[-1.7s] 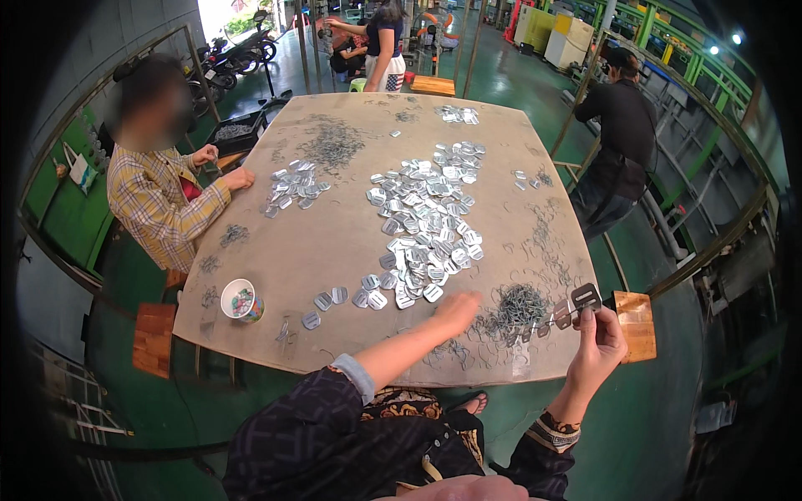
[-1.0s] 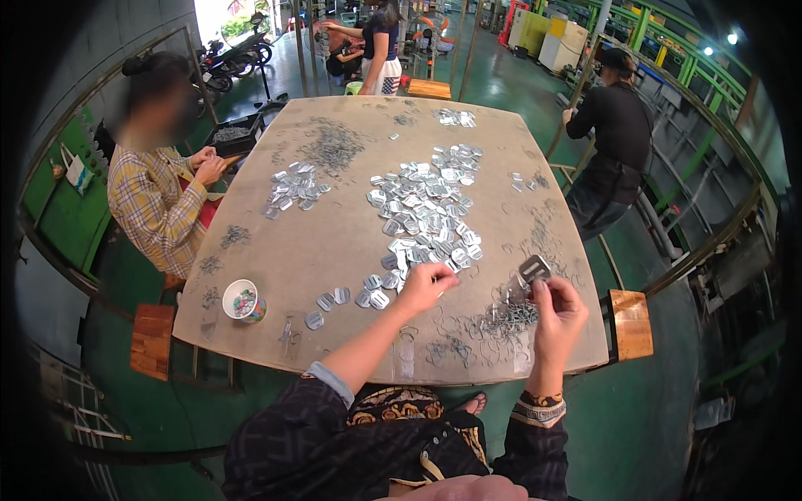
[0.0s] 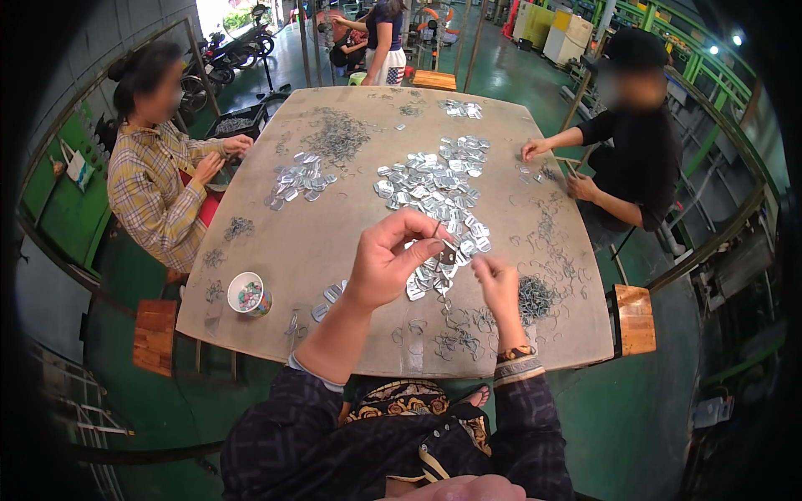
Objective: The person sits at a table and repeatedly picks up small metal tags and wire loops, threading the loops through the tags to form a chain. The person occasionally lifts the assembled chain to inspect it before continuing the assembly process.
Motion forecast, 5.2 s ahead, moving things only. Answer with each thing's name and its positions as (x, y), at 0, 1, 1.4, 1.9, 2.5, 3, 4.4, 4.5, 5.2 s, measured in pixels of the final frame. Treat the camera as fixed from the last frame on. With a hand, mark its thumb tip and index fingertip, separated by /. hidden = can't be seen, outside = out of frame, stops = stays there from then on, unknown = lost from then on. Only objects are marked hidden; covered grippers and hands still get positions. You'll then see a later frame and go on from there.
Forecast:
chain of linked metal tags: (446, 268) (440, 330) (441, 388) (499, 418) (534, 408) (508, 391) (489, 392) (486, 392) (492, 379)
slotted metal tag: hidden hidden hidden (556, 353) (548, 397) (525, 391) hidden hidden hidden
small wire loop: (439, 229) (451, 267) (497, 337) (536, 386) hidden hidden hidden hidden hidden
small wire loop: hidden hidden hidden hidden hidden (505, 318) (489, 386) (484, 388) hidden
left hand: (437, 246)/(436, 240) (449, 293)/(443, 282) (491, 358)/(489, 346) (518, 405)/(524, 396) (526, 416)/(527, 410) (499, 323)/(500, 320) (481, 390)/(485, 385) (479, 394)/(483, 389) (478, 396)/(479, 391)
right hand: (469, 267)/(470, 262) (459, 279)/(463, 271) (476, 277)/(479, 271) (557, 360)/(568, 348) (543, 407)/(551, 401) (522, 399)/(529, 395) (491, 392)/(500, 385) (499, 381)/(503, 376) (469, 297)/(476, 288)

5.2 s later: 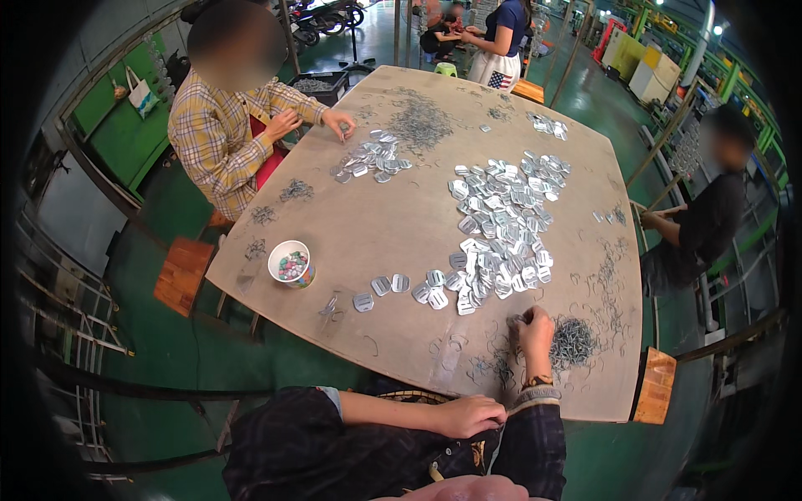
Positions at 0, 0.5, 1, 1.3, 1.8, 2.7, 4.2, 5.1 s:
chain of linked metal tags: (515, 417) (522, 409) (521, 425) (510, 426) (499, 424) (494, 418) (471, 433) (486, 425)
slotted metal tag: (528, 316) (540, 408) (527, 419) (519, 424) (511, 430) (506, 422) hidden hidden
slotted metal tag: hidden hidden hidden hidden hidden hidden (462, 302) (518, 364)
left hand: (495, 429)/(498, 424) (509, 429)/(510, 423) (509, 433)/(509, 426) (498, 435)/(499, 428) (492, 334)/(493, 331) (498, 374)/(496, 368) (476, 444)/(478, 439) (490, 433)/(493, 428)
right hand: (516, 324)/(525, 316) (527, 408)/(533, 404) (524, 425)/(533, 423) (514, 431)/(522, 431) (506, 434)/(512, 434) (500, 427)/(506, 426) (468, 316)/(461, 297) (512, 370)/(515, 363)

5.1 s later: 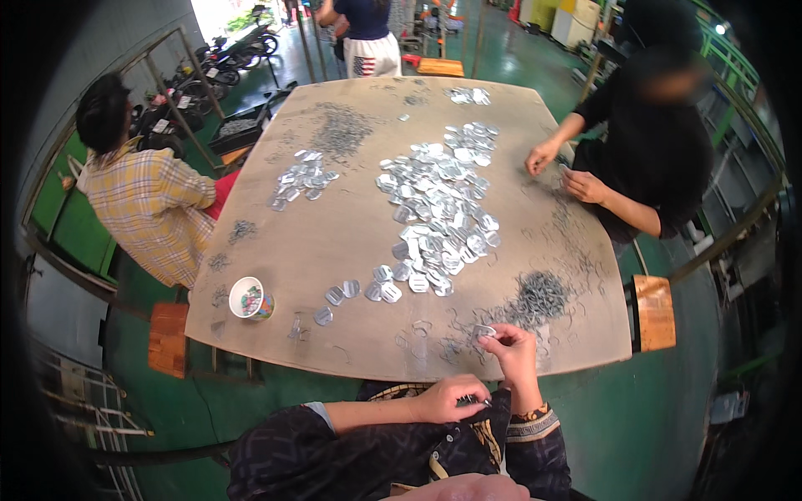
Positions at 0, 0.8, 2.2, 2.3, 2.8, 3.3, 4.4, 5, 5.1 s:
chain of linked metal tags: (472, 400) (494, 389) (493, 401) (492, 400) (489, 402) (477, 399) (505, 394) (528, 396) (534, 396)
slotted metal tag: (485, 332) (503, 385) (509, 398) (506, 398) hidden hidden hidden hidden hidden
slotted metal tag: hidden hidden hidden hidden hidden (448, 280) (512, 388) (535, 390) (539, 391)
left hand: (479, 407)/(480, 402) (491, 401)/(491, 394) (503, 392)/(502, 389) (504, 391)/(504, 388) (485, 403)/(491, 399) (477, 406)/(482, 401) (497, 401)/(497, 395) (514, 349)/(513, 347) (513, 348)/(511, 345)
right hand: (480, 339)/(482, 331) (502, 389)/(505, 380) (501, 400)/(519, 382) (499, 400)/(518, 381) (469, 329)/(475, 316) (447, 297)/(452, 289) (515, 394)/(520, 388) (534, 398)/(541, 393) (538, 397)/(545, 393)

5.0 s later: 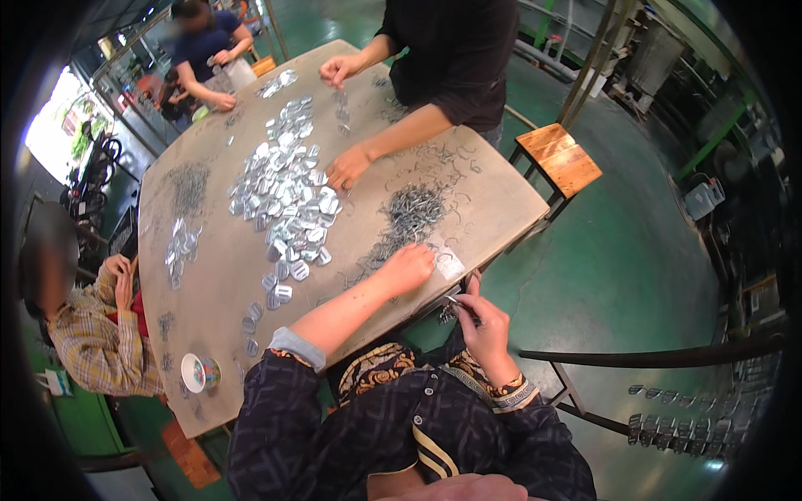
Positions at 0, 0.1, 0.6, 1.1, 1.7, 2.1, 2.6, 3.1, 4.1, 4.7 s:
chain of linked metal tags: (449, 308) (455, 305) (467, 301) (449, 306) (419, 334) (397, 344) (397, 339) (414, 327) (424, 313) (420, 317)
slotted metal tag: (452, 299) (457, 298) (471, 289) (452, 297) hidden hidden hidden hidden hidden hidden
slotted metal tag: hidden hidden hidden hidden hidden (331, 253) (379, 261) (424, 309) stops
small wire loop: hidden hidden (412, 251) (444, 293) hidden hidden hidden hidden hidden hidden
left hand: (424, 271)/(421, 270) (423, 271)/(420, 269) (412, 258)/(410, 254) (442, 306)/(435, 301) (423, 335)/(419, 331) (408, 346)/(400, 341) (404, 341)/(399, 336) (413, 334)/(407, 329) (376, 264)/(378, 261) (397, 298)/(399, 297)
right hand: (457, 306)/(459, 299) (461, 304)/(463, 296) (472, 296)/(477, 281) (454, 308)/(458, 282) (415, 278)/(415, 263) (331, 263)/(333, 243) (380, 272)/(382, 270) (428, 318)/(427, 313) stops

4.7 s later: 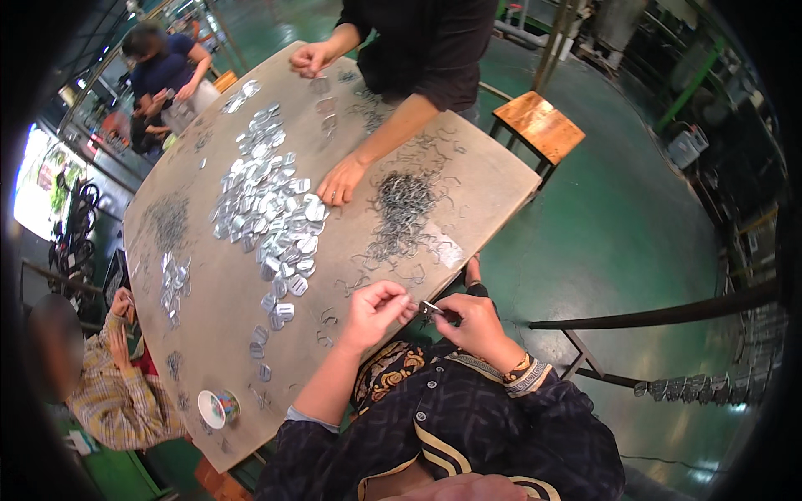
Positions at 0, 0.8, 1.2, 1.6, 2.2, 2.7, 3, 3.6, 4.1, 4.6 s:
chain of linked metal tags: (430, 313) (429, 326) (417, 340) (403, 343) (420, 323) (428, 316) (434, 319) (457, 303) (453, 306) (458, 301)
slotted metal tag: hidden hidden hidden (322, 253) (411, 283) (431, 305) (446, 307) (463, 292) (463, 287) (464, 285)
small wire loop: (411, 298) (430, 320) hidden hidden hidden hidden hidden hidden hidden hidden
small wire loop: hidden hidden hidden hidden hidden hidden hidden hidden (419, 256) (454, 284)
left hand: (402, 298)/(404, 297) (424, 330)/(423, 324) (419, 342)/(418, 337) (413, 345)/(413, 339) (417, 327)/(417, 321) (428, 326)/(423, 323) (414, 297)/(414, 290) (421, 275)/(417, 273) (416, 266)/(412, 263) (454, 299)/(446, 296)
right hand: (437, 317)/(438, 309) (440, 330)/(439, 320) (332, 275)/(340, 266) (317, 263)/(331, 254) (417, 286)/(413, 276) (434, 310)/(430, 302) (453, 313)/(452, 304) (467, 298)/(468, 291) (468, 293)/(468, 285) (467, 294)/(469, 283)

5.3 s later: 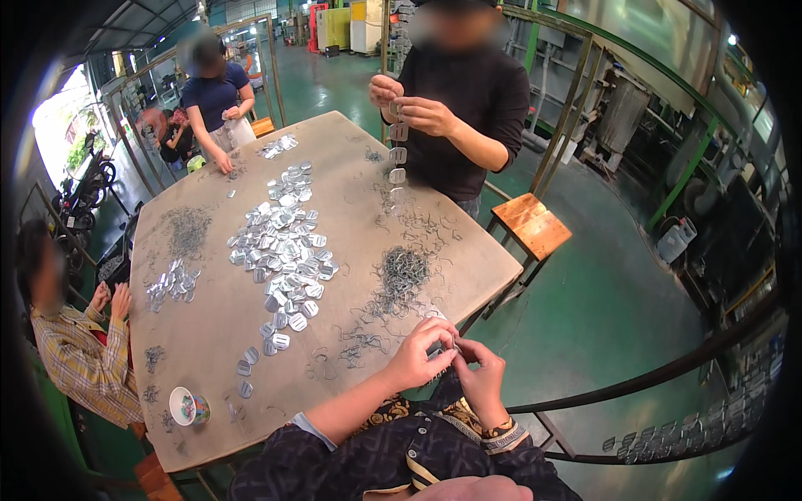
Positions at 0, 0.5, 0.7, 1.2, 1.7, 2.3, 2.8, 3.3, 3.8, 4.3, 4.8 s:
chain of linked metal tags: (446, 346) (431, 351) (427, 351) (420, 347) (439, 343) (504, 304) (619, 304) (672, 404) (709, 460) hidden (693, 488)
small wire loop: (454, 343) (438, 348) (440, 346) (446, 332) (467, 318) (600, 234) (732, 216) hidden hidden hidden hidden
left hand: (453, 353)/(448, 348) (433, 354)/(430, 348) (434, 352)/(432, 345) (433, 350)/(429, 334) (430, 356)/(426, 339) (419, 363)/(412, 350) (412, 363)/(407, 353) (405, 359)/(405, 350) stops
right hand: (454, 351)/(457, 342) (437, 355)/(439, 346) (439, 354)/(442, 345) (441, 347)/(445, 339) (456, 335)/(462, 328) (576, 258)/(586, 247) (715, 229)/(722, 219) unknown

